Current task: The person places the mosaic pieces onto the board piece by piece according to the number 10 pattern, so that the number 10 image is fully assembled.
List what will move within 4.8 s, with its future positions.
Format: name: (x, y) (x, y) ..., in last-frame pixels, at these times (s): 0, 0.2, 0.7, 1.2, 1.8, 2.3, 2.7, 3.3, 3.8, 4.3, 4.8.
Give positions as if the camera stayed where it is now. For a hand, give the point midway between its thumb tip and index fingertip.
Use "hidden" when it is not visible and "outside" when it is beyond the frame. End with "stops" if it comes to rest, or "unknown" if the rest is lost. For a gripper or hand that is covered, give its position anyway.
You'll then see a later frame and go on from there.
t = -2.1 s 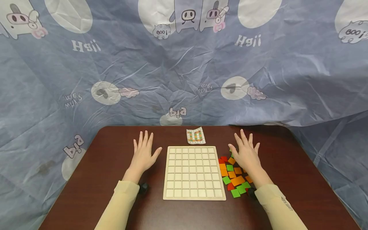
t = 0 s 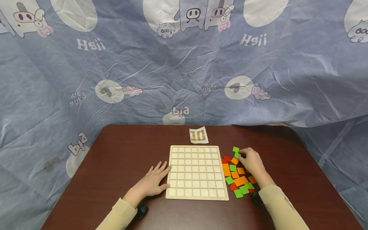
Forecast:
green square mosaic tile: (237, 155) (238, 155) (238, 156) (240, 155) (228, 146) (196, 145) (178, 151) (174, 155) stops
right hand: (243, 155) (242, 156) (243, 158) (244, 157) (231, 146) (201, 145) (182, 149) (179, 154) (179, 154) (203, 146) (238, 155)

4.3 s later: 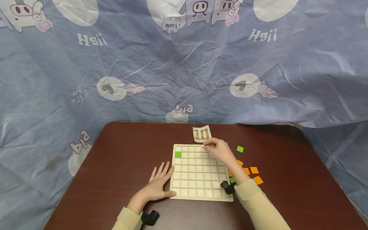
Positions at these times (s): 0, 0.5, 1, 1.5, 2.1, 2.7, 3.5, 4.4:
orange square mosaic tile: (240, 163) (240, 163) (238, 163) (238, 164) (235, 155) (204, 147) (186, 154) (184, 156)
right hand: (207, 146) (243, 155) (243, 163) (243, 165) (236, 157) (207, 146) (189, 153) (188, 156)

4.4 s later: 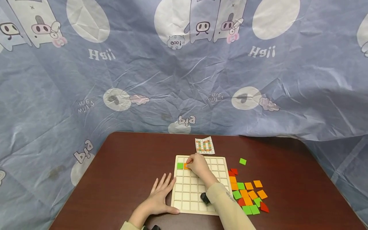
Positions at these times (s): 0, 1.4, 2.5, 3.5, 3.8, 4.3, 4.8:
green square mosaic tile: (243, 162) (243, 162) (242, 161) (193, 168) (186, 172) stops
right hand: (190, 166) (250, 155) (246, 163) (196, 166) (190, 169) stops

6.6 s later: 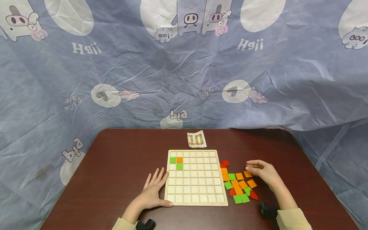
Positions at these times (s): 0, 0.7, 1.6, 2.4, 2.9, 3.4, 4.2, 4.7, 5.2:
orange square mosaic tile: (248, 174) (248, 174) (241, 164) (195, 164) (180, 170) (179, 173) stops
right hand: (250, 166) (250, 175) (243, 165) (200, 163) (185, 169) (183, 172) (188, 166) (212, 155) (238, 161)

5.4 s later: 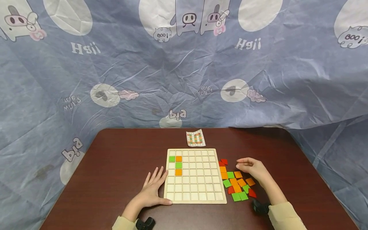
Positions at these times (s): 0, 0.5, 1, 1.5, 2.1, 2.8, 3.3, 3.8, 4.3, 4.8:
orange square mosaic tile: (238, 174) (237, 174) (239, 175) (237, 169) (210, 166) (182, 174) (178, 179) stops
right hand: (241, 164) (242, 174) (242, 177) (240, 172) (213, 166) (186, 173) (182, 178) (181, 178) (186, 176) (216, 163)

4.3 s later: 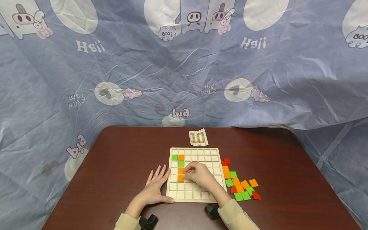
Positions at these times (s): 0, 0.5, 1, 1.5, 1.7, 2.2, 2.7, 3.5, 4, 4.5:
orange square mosaic tile: (254, 183) (254, 183) (254, 183) (254, 183) (254, 183) (255, 183) (257, 182) (221, 176) (192, 183) (182, 184)
right hand: (188, 175) (218, 162) (249, 167) (255, 179) (256, 181) (256, 184) (257, 184) (225, 176) (196, 181) (186, 183)

